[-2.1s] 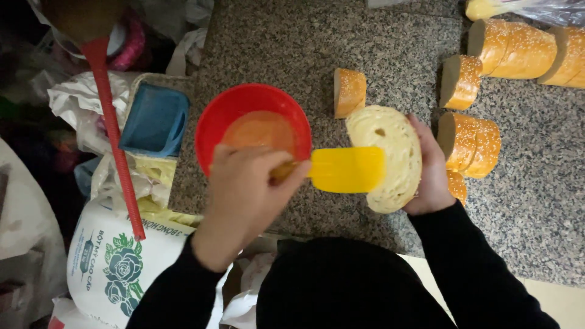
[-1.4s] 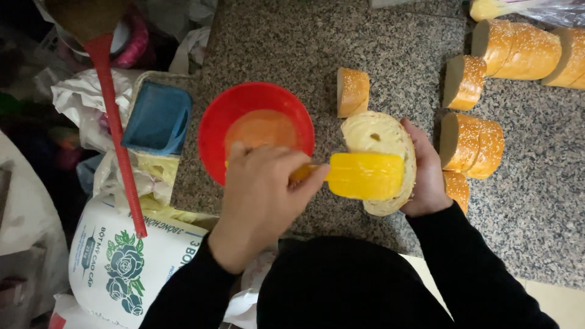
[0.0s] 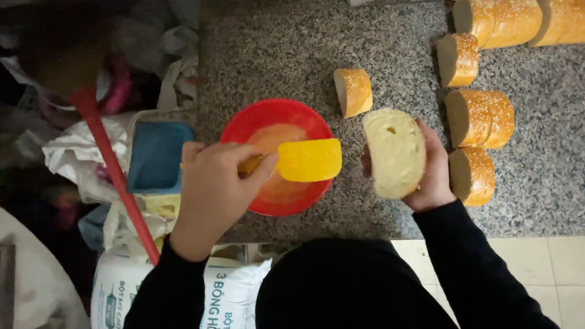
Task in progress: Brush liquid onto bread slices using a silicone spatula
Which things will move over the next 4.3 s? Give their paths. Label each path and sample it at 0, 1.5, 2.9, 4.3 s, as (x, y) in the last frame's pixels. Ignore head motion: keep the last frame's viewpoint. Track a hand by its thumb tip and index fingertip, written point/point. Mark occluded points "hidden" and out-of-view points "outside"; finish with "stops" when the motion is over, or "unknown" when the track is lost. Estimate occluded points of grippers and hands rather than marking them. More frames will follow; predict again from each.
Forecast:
yellow silicone spatula: (282, 162) (294, 155) (321, 120) (299, 142)
sesame bread slice: (395, 154) (379, 151) (367, 156) (378, 166)
left hand: (272, 159)/(264, 163) (280, 160)/(281, 169) (309, 118)/(305, 122) (290, 136)/(285, 137)
right hand: (419, 119)/(376, 121) (396, 144)/(385, 112) (386, 115)/(351, 119) (389, 122)/(354, 134)

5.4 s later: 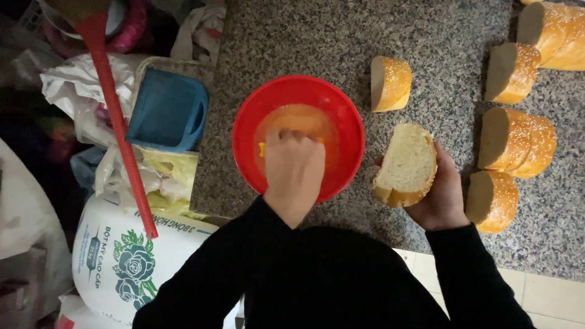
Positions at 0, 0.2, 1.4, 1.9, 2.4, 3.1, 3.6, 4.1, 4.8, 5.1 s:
yellow silicone spatula: (319, 141) (315, 149) (344, 160) (428, 171) (394, 142) (429, 188) (480, 222) (489, 224) (468, 213) (446, 191)
sesame bread slice: (405, 165) (405, 167) (424, 149) (419, 189) (439, 189) (537, 200) outside (545, 222) (537, 217) (528, 216)
left hand: (300, 154)/(304, 169) (298, 156)/(299, 163) (337, 157)/(332, 146) (439, 164)/(407, 148) (395, 135)/(367, 137) (427, 184)/(395, 195) (480, 217)/(448, 229) (490, 223)/(467, 227) (470, 214)/(449, 211) (444, 202)/(428, 190)
right hand: (440, 140)/(396, 138) (439, 142)/(394, 138) (452, 122)/(416, 119) (422, 135)/(385, 146) (447, 142)/(416, 145) (569, 166)/(502, 150) outside (553, 199)/(532, 189) (547, 194)/(532, 183) outside

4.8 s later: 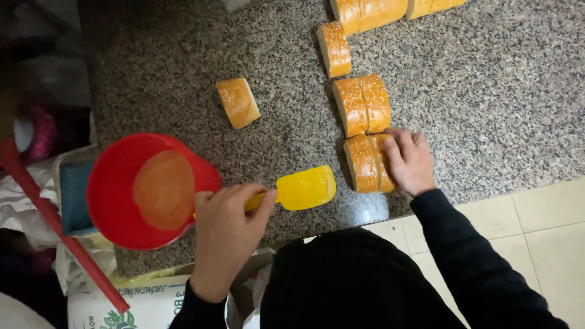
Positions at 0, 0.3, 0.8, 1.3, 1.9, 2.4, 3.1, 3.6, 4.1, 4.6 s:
yellow silicone spatula: (279, 194) (252, 184) (172, 189) (144, 178) (127, 191) (155, 186) (164, 191) (103, 198) (132, 209) (159, 198)
sesame bread slice: (335, 49) (335, 49) (321, 44) (304, 45) (268, 109) (264, 154) (257, 158) (238, 160) (268, 155) (270, 192)
left hand: (274, 195)/(268, 198) (248, 195)/(240, 188) (167, 203)/(166, 198) (139, 189)/(136, 184) (122, 196)/(111, 207) (143, 196)/(148, 204) (156, 204)/(156, 200) (98, 202)/(92, 204) (118, 209)/(110, 211) (157, 198)/(149, 193)
right hand: (389, 138)/(387, 131) (391, 87)/(391, 85) (314, 53)/(336, 48) (290, 63)/(317, 17) (282, 86)/(264, 91) (259, 123)/(248, 136) (256, 124)/(245, 134) (236, 122)/(218, 136) (266, 120)/(247, 132) (250, 144)/(235, 165)

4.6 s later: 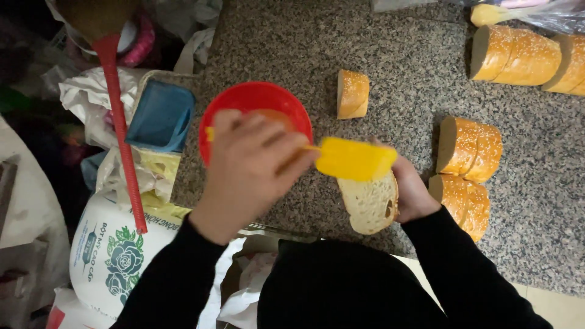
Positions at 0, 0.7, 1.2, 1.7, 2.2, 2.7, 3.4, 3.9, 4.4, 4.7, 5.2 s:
yellow silicone spatula: (320, 154) (308, 152) (255, 138) (267, 135) (273, 143) (256, 137) (297, 167) (330, 125) (333, 130) (339, 147) (332, 167)
sesame bread slice: (369, 192) (378, 175) (366, 164) (364, 147) (362, 147) (358, 139) (371, 140) (359, 177) (369, 177) (372, 171) (366, 185)
left hand: (321, 153)/(311, 145) (306, 148)/(292, 154) (254, 134)/(239, 149) (250, 138)/(253, 154) (256, 150)/(259, 160) (243, 138)/(242, 147) (281, 171)/(283, 163) (333, 120)/(297, 114) (305, 113)/(320, 113) (319, 159)/(328, 141) (330, 170)/(315, 155)
right hand: (376, 141)/(345, 153) (385, 124)/(355, 130) (381, 126)/(356, 140) (378, 120)/(349, 123) (381, 120)/(352, 125) (382, 115)/(350, 116) (394, 112)/(362, 113) (371, 140)/(330, 155) (375, 137)/(335, 152) (379, 134)/(336, 140) (363, 143)/(334, 159)

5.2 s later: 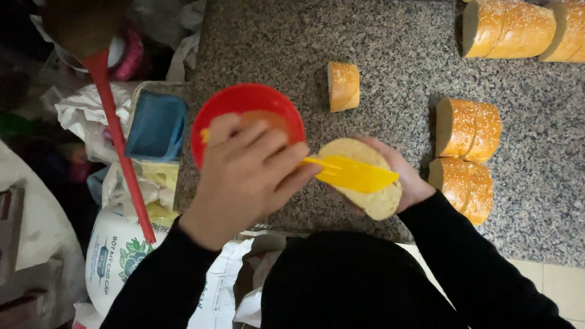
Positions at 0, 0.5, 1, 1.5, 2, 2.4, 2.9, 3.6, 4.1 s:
yellow silicone spatula: (322, 165) (326, 133) (321, 176) (297, 143) (262, 143) (240, 140) (247, 150) (262, 146) (242, 130)
sesame bread slice: (363, 177) (362, 185) (373, 175) (374, 170) (359, 138) (351, 148) (335, 139) (351, 153) (350, 140)
left hand: (320, 169)/(304, 154) (327, 127)/(295, 133) (321, 172)/(300, 180) (298, 138)/(286, 155) (263, 142)/(245, 148) (240, 139)/(228, 144) (237, 151)/(238, 157) (244, 148)/(248, 163) (238, 131)/(231, 137)
right hand: (357, 135)/(328, 155) (367, 154)/(340, 161) (377, 133)/(356, 151) (379, 130)/(357, 146) (355, 151)/(399, 116) (335, 170)/(367, 123) (327, 146)/(345, 96) (367, 119)/(341, 131) (370, 106)/(342, 113)

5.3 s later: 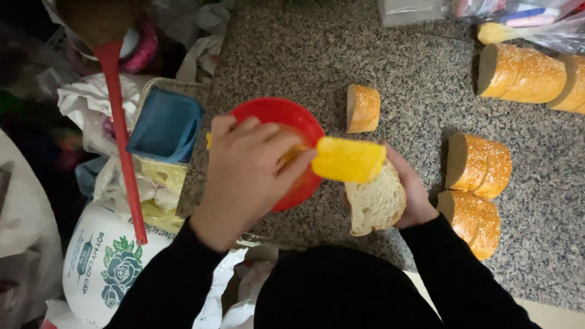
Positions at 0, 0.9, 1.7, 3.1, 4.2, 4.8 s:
yellow silicone spatula: (316, 155) (294, 148) (274, 131) (283, 160) (313, 184) (372, 164)
sesame bread slice: (376, 194) (387, 181) (375, 186) (372, 172) (385, 174) (378, 206)
left hand: (312, 152)/(305, 145) (278, 150)/(282, 142) (270, 127)/(260, 132) (270, 156)/(268, 168) (317, 185)/(294, 175) (378, 161)/(348, 151)
right hand: (385, 146)/(350, 158) (381, 147)/(348, 160) (386, 146)/(349, 157) (394, 151)/(365, 149) (402, 146)/(365, 147) (389, 174)/(371, 167)

